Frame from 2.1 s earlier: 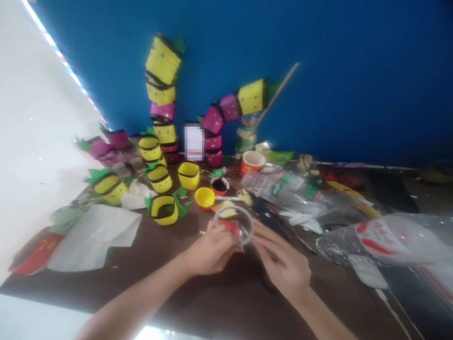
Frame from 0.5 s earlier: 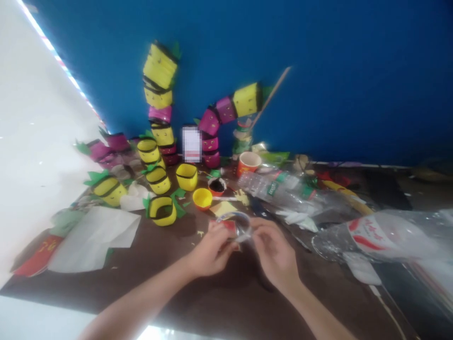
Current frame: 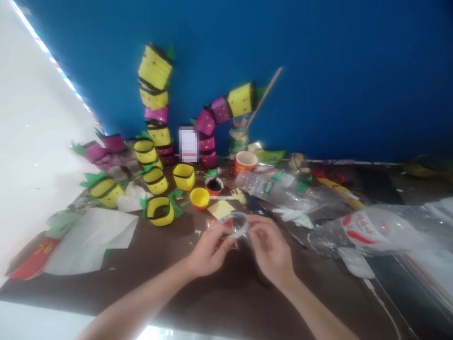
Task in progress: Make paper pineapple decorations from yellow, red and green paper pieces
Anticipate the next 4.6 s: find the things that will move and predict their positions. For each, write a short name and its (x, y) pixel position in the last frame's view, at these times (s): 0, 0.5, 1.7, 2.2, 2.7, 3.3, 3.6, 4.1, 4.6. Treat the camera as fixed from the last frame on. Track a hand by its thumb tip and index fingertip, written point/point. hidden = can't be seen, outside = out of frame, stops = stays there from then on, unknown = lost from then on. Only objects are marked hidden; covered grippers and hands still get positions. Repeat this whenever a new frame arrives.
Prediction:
white tape roll: (233, 226) (245, 215) (249, 219) stops
left hand: (232, 238)/(233, 242) (244, 229)/(247, 228) (212, 222)/(213, 228) (209, 220)/(212, 224) (210, 219)/(212, 226) (214, 218)/(216, 222) (215, 220)/(218, 222) stops
right hand: (253, 232)/(251, 233) (275, 223)/(273, 225) (252, 225)/(250, 227) (248, 225)/(245, 226) (245, 223)/(244, 226) (224, 219)/(223, 217) (220, 219)/(218, 221) stops

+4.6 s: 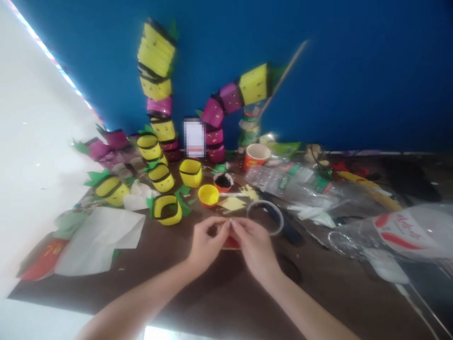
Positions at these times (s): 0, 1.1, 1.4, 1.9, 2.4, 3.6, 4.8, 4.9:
white tape roll: (265, 218) (265, 218) (264, 218) (264, 221) (256, 222) (240, 217) stops
left hand: (228, 223)/(231, 224) (225, 222)/(227, 224) (223, 225)/(223, 228) (218, 223)/(219, 226) (238, 237)/(239, 221) (236, 240)/(240, 236) (234, 237)/(242, 231) (234, 237)/(242, 231)
right hand: (231, 221)/(229, 221) (249, 215)/(249, 217) (268, 208)/(266, 204) (274, 207)/(268, 203) (269, 209)/(267, 204) (256, 220)/(262, 211) (257, 232)/(254, 233) (258, 230)/(254, 231)

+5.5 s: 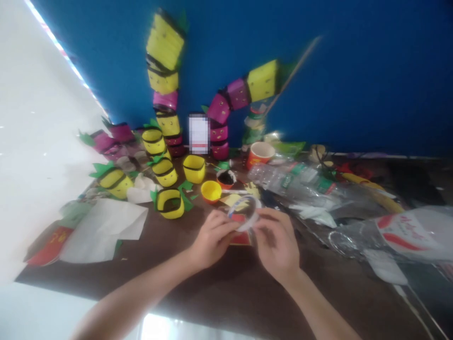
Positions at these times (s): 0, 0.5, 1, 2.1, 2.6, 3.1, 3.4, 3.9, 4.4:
white tape roll: (243, 213) (242, 211) (244, 213) (250, 216) (245, 215) (257, 215) (263, 223) (274, 237) (274, 237)
left hand: (236, 232)/(243, 226) (236, 232)/(243, 228) (238, 234)/(244, 228) (238, 232)/(244, 227) (239, 230)/(245, 225) (248, 241)/(258, 231) (236, 233)/(243, 231) (226, 225)/(224, 231) (234, 225)/(230, 224)
right hand: (258, 226)/(254, 225) (258, 227)/(255, 227) (259, 230)/(256, 229) (258, 232)/(255, 234) (254, 238)/(249, 238) (254, 243)/(250, 244) (257, 228)/(255, 227) (251, 222)/(249, 223) (249, 220)/(248, 224)

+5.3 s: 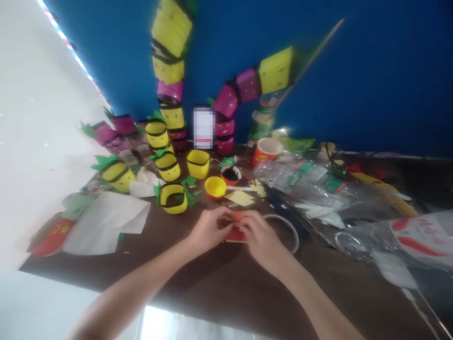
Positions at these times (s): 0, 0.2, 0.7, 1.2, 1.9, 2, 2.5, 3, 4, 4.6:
left hand: (234, 226)/(236, 220) (233, 227)/(237, 222) (233, 228)/(239, 224) (238, 224)/(229, 212) (240, 220)/(228, 210) (239, 220)/(228, 209) stops
right hand: (245, 225)/(239, 230) (244, 225)/(236, 228) (243, 224)/(235, 226) (245, 222)/(241, 220) (245, 223)/(241, 221) (244, 224)/(240, 222) (245, 224)/(240, 222) (245, 224)/(241, 219) (245, 223)/(243, 223) (245, 224)/(240, 220)

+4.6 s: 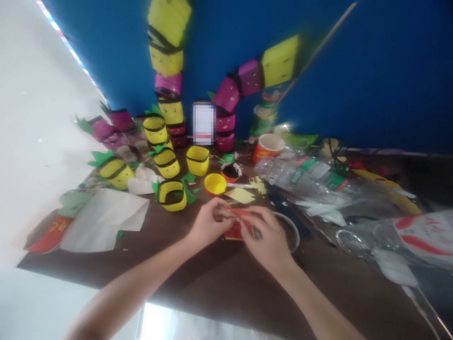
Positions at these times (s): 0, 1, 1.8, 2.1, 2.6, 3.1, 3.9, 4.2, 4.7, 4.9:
small yellow paper piece: (236, 217) (237, 217) (238, 219) (237, 219) (235, 213) (237, 217) (243, 221) (243, 221) (242, 227) (242, 229)
left hand: (239, 221)/(228, 210) (240, 219)/(229, 210) (240, 222)/(230, 213) (240, 221)/(228, 212) (236, 212)/(226, 206) (242, 217)/(230, 210) (240, 227)/(237, 217) (238, 226)/(240, 218) (237, 224)/(238, 220) (231, 229)/(238, 227)
right hand: (245, 222)/(240, 217) (245, 220)/(241, 220) (244, 222)/(240, 222) (244, 222)/(240, 222) (255, 215)/(246, 212) (243, 219)/(241, 215) (246, 220)/(241, 222) (245, 221)/(244, 218) (251, 216)/(249, 218) (246, 234)/(244, 237)

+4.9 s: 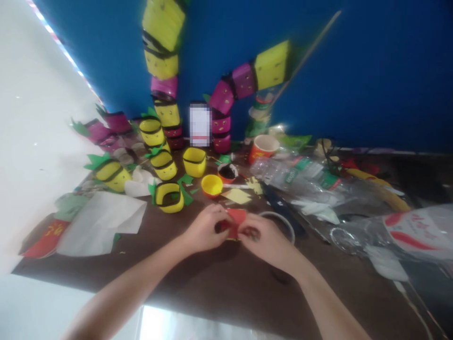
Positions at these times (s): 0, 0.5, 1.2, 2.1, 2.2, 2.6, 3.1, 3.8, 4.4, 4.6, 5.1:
yellow paper pineapple basket: (168, 197) (168, 197) (168, 197) (224, 217) (225, 216) (225, 220) (225, 218) (226, 221) (225, 222) (223, 223) (181, 188)
left hand: (227, 229)/(235, 227) (227, 228)/(232, 230) (200, 221)/(196, 219) (226, 227)/(202, 180) (225, 231)/(202, 181) (227, 236)/(205, 184) (228, 235)/(204, 187) (224, 233)/(205, 189) (222, 232)/(205, 189) (221, 232)/(205, 188) (189, 199)/(174, 167)
right hand: (242, 234)/(240, 237) (240, 235)/(240, 240) (241, 219)/(241, 219) (241, 222)/(243, 225) (241, 222)/(241, 225) (237, 225)/(240, 229) (240, 220)/(238, 220) (251, 242)/(242, 222) (249, 252)/(238, 225) (251, 255)/(239, 226) (243, 220)/(235, 214)

